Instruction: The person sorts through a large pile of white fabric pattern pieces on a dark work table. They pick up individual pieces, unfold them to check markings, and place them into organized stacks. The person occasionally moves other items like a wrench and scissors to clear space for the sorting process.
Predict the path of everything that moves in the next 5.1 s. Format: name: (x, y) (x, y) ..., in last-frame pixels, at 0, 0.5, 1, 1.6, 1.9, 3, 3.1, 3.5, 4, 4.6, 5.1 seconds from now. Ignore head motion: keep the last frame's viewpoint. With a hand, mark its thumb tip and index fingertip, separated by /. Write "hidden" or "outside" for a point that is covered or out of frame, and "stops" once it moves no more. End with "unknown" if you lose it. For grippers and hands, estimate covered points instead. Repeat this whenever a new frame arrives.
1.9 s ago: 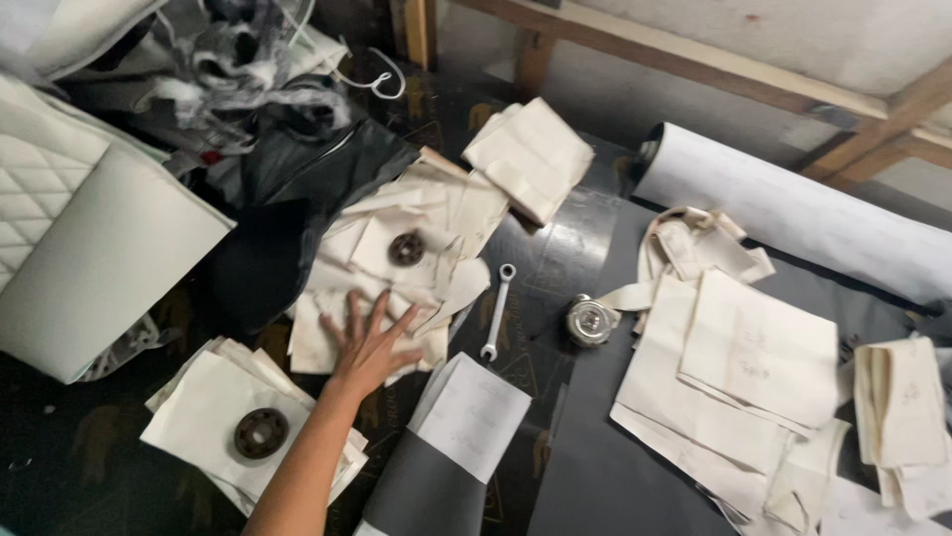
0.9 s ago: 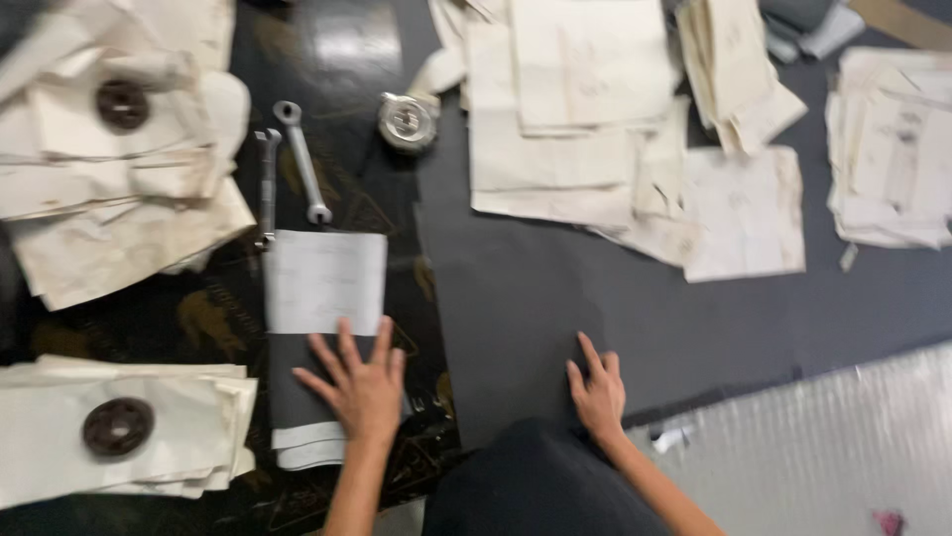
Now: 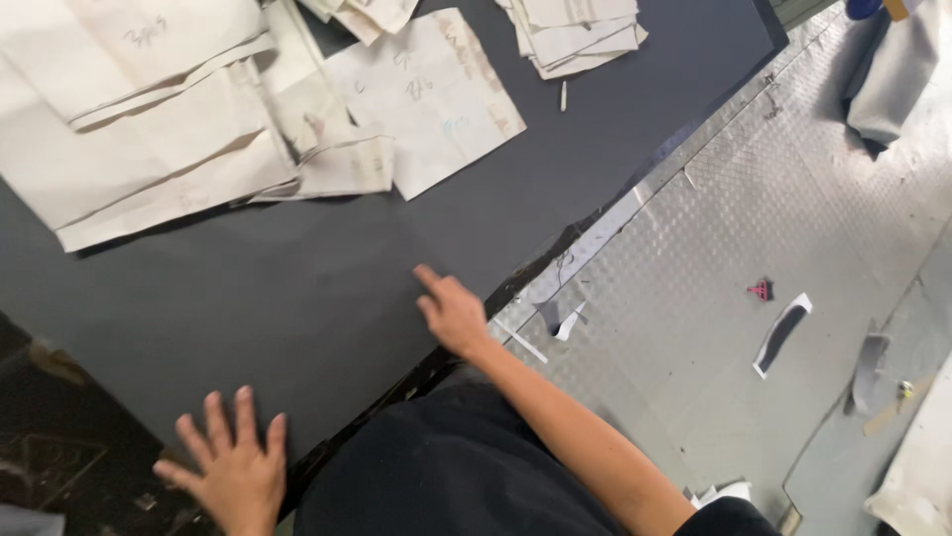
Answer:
white square pattern piece with brown taped edge: (427, 101) (427, 101) (439, 136) (456, 151) (460, 222) (234, 341) (238, 342) (238, 346) (237, 349) stops
left hand: (277, 423)/(239, 396) (387, 274)/(323, 258) (343, 189)/(289, 168) (450, 237)/(425, 236) (458, 258)/(444, 249) (179, 431)/(146, 406) (182, 433)/(152, 406) (215, 440)/(158, 413) (221, 445)/(156, 414) (228, 443)/(165, 413) (229, 474)/(164, 425)
right hand: (421, 301)/(419, 268) (534, 173)/(549, 125) (514, 142)/(538, 106) (533, 179)/(530, 186) (511, 269)/(504, 269) (339, 352)/(360, 352) (339, 352)/(358, 348) (340, 354)/(361, 349) (339, 354)/(359, 348) (299, 330)/(263, 266) (315, 328)/(254, 263)

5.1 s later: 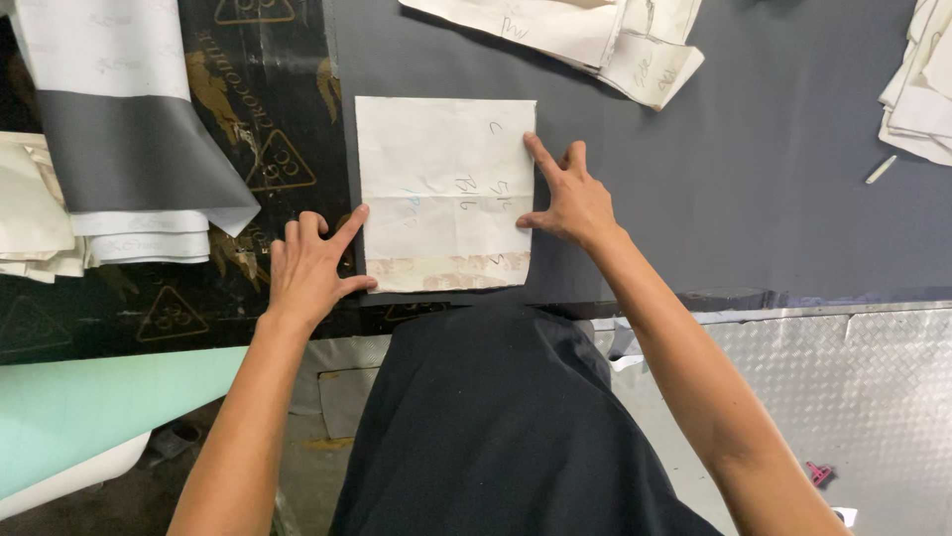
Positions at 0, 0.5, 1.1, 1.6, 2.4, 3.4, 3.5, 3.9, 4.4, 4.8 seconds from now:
white square pattern piece with brown taped edge: (446, 195) (445, 196) (450, 194) (451, 193) (455, 191) (543, 172) (562, 163) (659, 166) stops
left hand: (371, 287)/(361, 208) (451, 249)/(433, 198) (492, 270)/(481, 215) (489, 273)/(478, 215) (385, 283)/(376, 217) (569, 212)/(566, 158) (587, 206)/(585, 150) unknown
right hand: (522, 230)/(528, 134) (520, 232)/(526, 136) (524, 233)/(531, 137) (526, 232)/(532, 135) (532, 235)/(534, 135) (517, 241)/(532, 162) (521, 231)/(535, 159) (566, 217)/(569, 181) (757, 257)/(763, 243) (945, 243)/outside

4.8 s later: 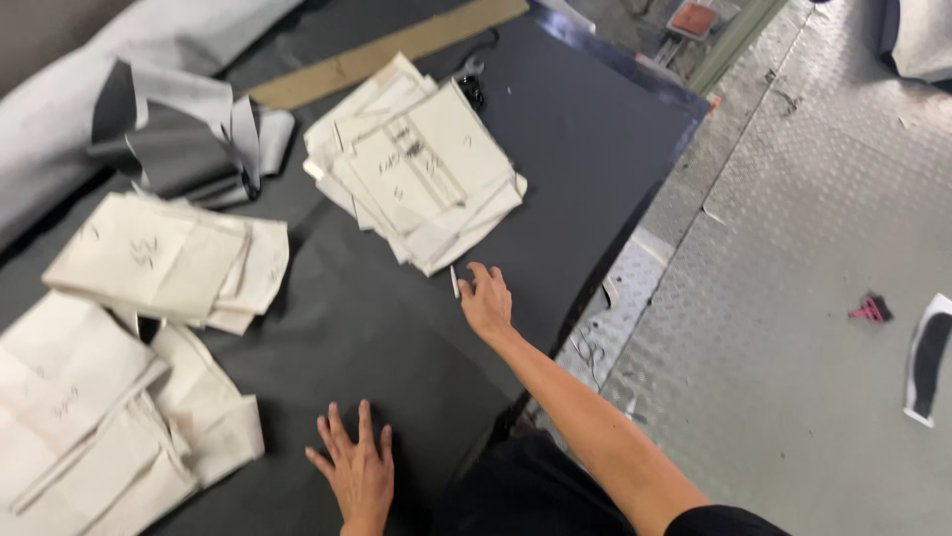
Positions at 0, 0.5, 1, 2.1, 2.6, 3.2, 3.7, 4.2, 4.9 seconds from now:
cream tape-striped pattern piece marked 35 with two heavy scribbles: (424, 161) (440, 167) (459, 168) (414, 330) (399, 345) (404, 324) (393, 317) (396, 322) (210, 279)
left hand: (386, 429)/(359, 404) (404, 421)/(369, 396) (400, 351)/(357, 338) (394, 397)/(398, 396) (377, 410)/(371, 418) (390, 389)/(358, 402) (397, 393)/(370, 391) (409, 408)/(401, 409) (250, 317)/(188, 318)
right hand: (462, 282)/(471, 265) (503, 152)/(521, 133) (517, 117)/(509, 116) (415, 234)/(416, 229) (410, 285)/(396, 233) (411, 266)/(374, 223) (431, 278)/(417, 230) (434, 286)/(424, 269) (439, 221)/(442, 201)

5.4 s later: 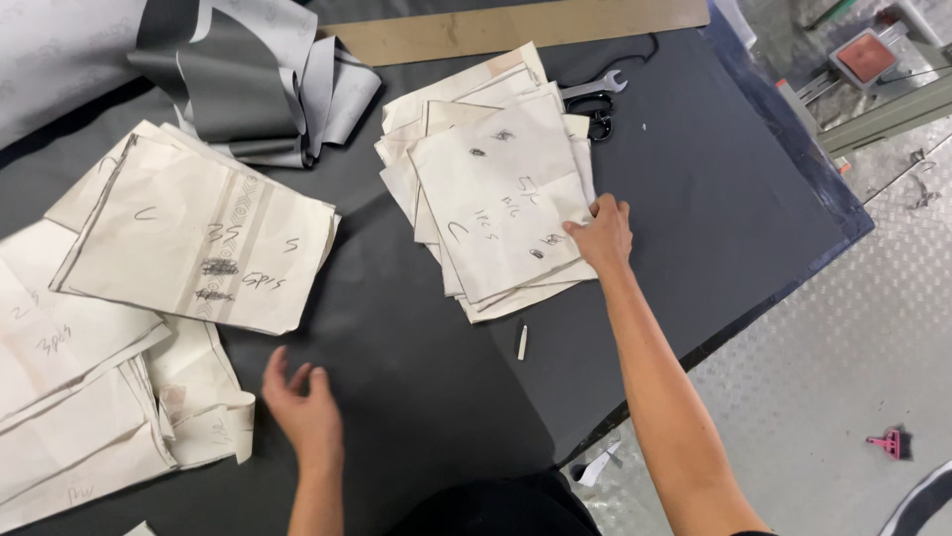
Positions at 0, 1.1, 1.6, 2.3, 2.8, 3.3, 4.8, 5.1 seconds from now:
white square pattern piece marked 5/C with small scribbles: (506, 194) (372, 449) (325, 473) (319, 467) (328, 471) (318, 469) (317, 494) (320, 494)
white square pattern piece marked 5/S: hidden (513, 211) (513, 211) (513, 211) (513, 211) (513, 211) (513, 211) (533, 199)
left hand: (318, 369)/(277, 346) outside/(310, 532) outside outside/(342, 533) outside/(344, 531) outside/(337, 527) (364, 494)/(304, 481) (404, 472)/(362, 456)
right hand: (564, 225)/(593, 209) (453, 440)/(456, 433) (400, 492)/(410, 477) (393, 492)/(406, 479) (397, 491)/(407, 475) (365, 466)/(319, 405) (442, 378)/(432, 350) (591, 251)/(634, 214)

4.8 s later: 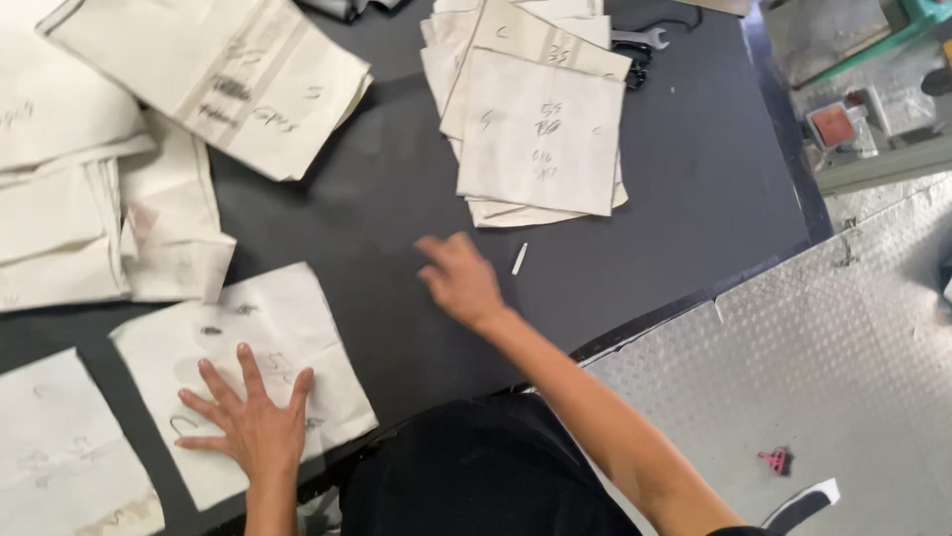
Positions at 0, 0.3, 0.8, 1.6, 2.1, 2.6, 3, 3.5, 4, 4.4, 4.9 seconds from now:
cream tape-striped pattern piece marked 35 with two heavy scribbles: (216, 74) (216, 74) (216, 74) (216, 74) (216, 74) (216, 74) (216, 74) (216, 74) (216, 74) (273, 95) (366, 189)
white square pattern piece marked 5/S: (540, 134) (548, 143) (554, 176) (408, 301) (437, 270) (453, 256) (497, 197) (595, 89) (544, 75) stops
cream tape-striped pattern piece marked 35 6pcs: (547, 45) (547, 45) (547, 45) (547, 45) (550, 115) (648, 76) (678, 139) (693, 146) (701, 132) (697, 121) (509, 157)
left hand: (311, 374)/(245, 347) (362, 357)/(321, 330) (476, 299)/(447, 269) (369, 341)/(356, 309) (417, 306)/(390, 288) (429, 296)/(405, 285) (480, 219)/(456, 202) (530, 135)/(513, 124) (329, 138)/(277, 127) (315, 145)/(290, 137) (400, 246)/(405, 248)
right hand: (426, 273)/(425, 241) (594, 198)/(639, 175) (616, 230)/(612, 228) (515, 326)/(510, 308) (598, 168)/(635, 161) (675, 144)/(675, 142) (687, 207)/(691, 196) (694, 217)/(698, 204) (717, 201)/(724, 187) (716, 188)/(722, 174) (551, 205)/(542, 192)

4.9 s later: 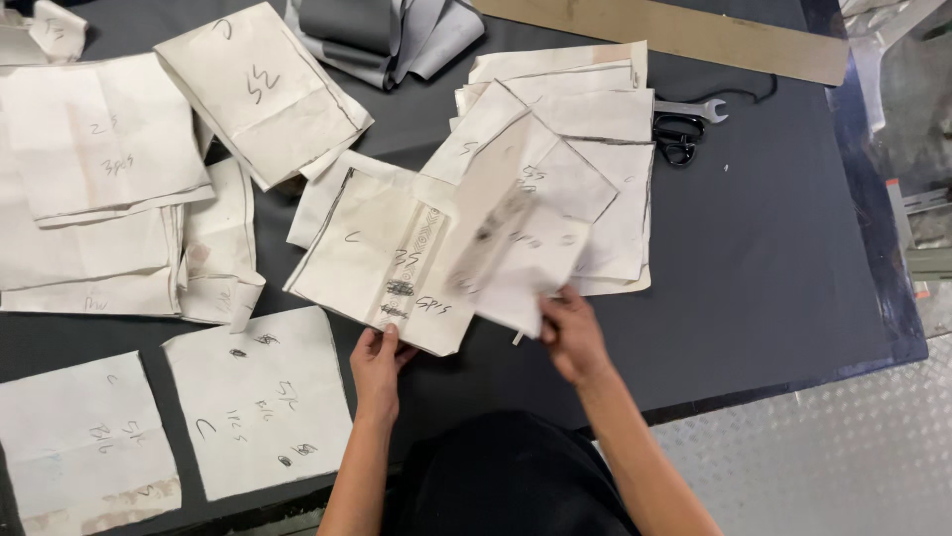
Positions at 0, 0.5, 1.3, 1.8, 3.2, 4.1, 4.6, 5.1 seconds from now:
cream tape-striped pattern piece marked 35 with two heavy scribbles: (379, 256) (324, 252) (394, 247) (415, 338) (427, 322) (421, 331) (389, 333) (366, 236)
cream tape-striped pattern piece marked 35 6pcs: (513, 238) (397, 302) (423, 370) (527, 332) (624, 274) (428, 350) (394, 337) (366, 237)
folded off-white pattern piece: (330, 197) (385, 241) (385, 241) (385, 241) (385, 241) (385, 241) (385, 241) hidden
left hand: (392, 326)/(400, 324) (378, 341)/(367, 327) (370, 380)/(353, 347) (385, 349)/(391, 343) (417, 410)/(368, 375) (383, 352)/(341, 329) (372, 360)/(329, 336) (342, 280)/(306, 266)
right hand: (544, 298)/(538, 282) (474, 340)/(471, 335) (483, 333)/(480, 287) (584, 308)/(584, 290) (685, 259)/(674, 253) (483, 312)/(500, 288) (447, 314)/(445, 288) (466, 241)/(479, 218)

